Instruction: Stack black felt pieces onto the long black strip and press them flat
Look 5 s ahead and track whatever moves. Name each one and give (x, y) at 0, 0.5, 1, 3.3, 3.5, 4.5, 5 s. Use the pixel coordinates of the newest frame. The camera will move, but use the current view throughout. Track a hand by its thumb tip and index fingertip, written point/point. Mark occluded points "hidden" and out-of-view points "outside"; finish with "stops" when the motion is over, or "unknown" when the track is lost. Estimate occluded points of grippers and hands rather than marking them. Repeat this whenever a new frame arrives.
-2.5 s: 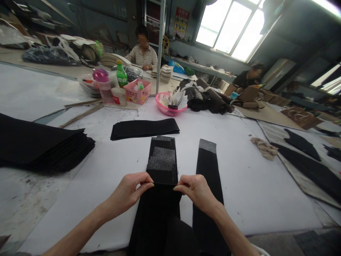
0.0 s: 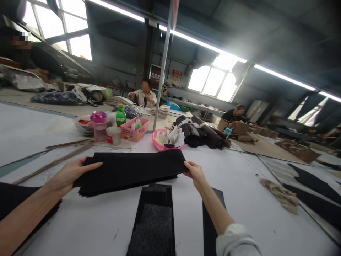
long black felt strip: (136, 169) (136, 172) (139, 171) (133, 184) stops
left hand: (104, 164)/(103, 161) (108, 171)/(105, 168) (107, 174)/(97, 168) outside outside outside outside
right hand: (183, 161)/(184, 165) (174, 167)/(175, 169) (178, 168)/(180, 168) unknown

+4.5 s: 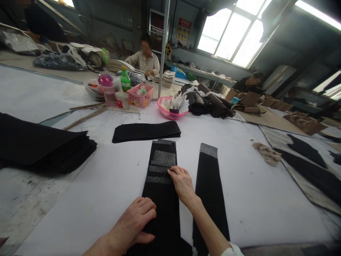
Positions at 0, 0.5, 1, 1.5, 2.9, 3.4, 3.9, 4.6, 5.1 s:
black felt strip with gray end: (211, 196) (211, 196) (211, 196) (223, 200) hidden (209, 214) (189, 215) (156, 214) (157, 205)
black felt strip with gray end: (159, 219) (173, 200) (178, 209) (178, 209) (178, 209) (178, 209) (178, 209) hidden hidden
left hand: (157, 235)/(154, 220) (156, 218)/(164, 204) unknown
right hand: (173, 175)/(167, 171) (191, 185)/(190, 178) unknown

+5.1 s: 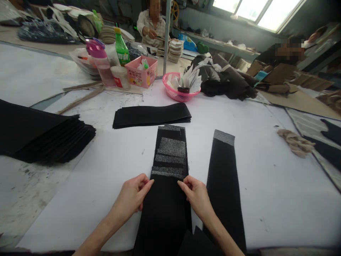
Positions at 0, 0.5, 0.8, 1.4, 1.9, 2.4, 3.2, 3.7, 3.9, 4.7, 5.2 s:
black felt strip with gray end: (164, 217) (163, 212) (163, 208) (164, 207) (163, 208) (163, 208) (164, 207) (164, 208) (164, 209) (163, 213) (165, 213)
left hand: (155, 180)/(149, 191) (154, 177)/(148, 189) (154, 178)/(148, 190) (154, 178)/(148, 189) (154, 177)/(147, 189) (154, 177)/(147, 188) (154, 178)/(148, 189) (154, 178)/(147, 189) (154, 178)/(147, 189) (157, 183)/(168, 175) (158, 181)/(169, 173)
right hand: (181, 181)/(185, 190) (181, 177)/(183, 187) (181, 177)/(184, 186) (181, 176)/(184, 185) (180, 176)/(184, 185) (180, 176)/(184, 185) (181, 177)/(184, 185) (181, 176)/(184, 185) (181, 176)/(184, 185) (181, 176)/(185, 184) (179, 181)/(174, 174)

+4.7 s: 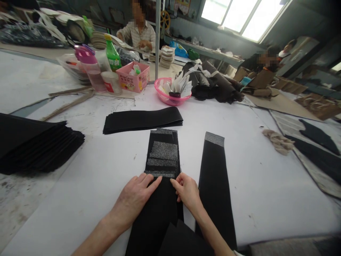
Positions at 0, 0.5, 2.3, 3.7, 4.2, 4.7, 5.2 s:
black felt strip with gray end: (155, 217) (157, 217) (142, 184) (154, 217) stops
left hand: (149, 187)/(160, 178) (150, 185)/(161, 176) (147, 179)/(146, 179) (148, 180)/(151, 176) (146, 181)/(151, 176) (147, 182)/(153, 175) (149, 183)/(158, 175)
right hand: (173, 179)/(177, 186) (171, 184)/(166, 177) (158, 170)/(157, 174) (159, 177)/(154, 175) (159, 178)/(153, 175) (164, 177)/(160, 175) (165, 178)/(161, 176)

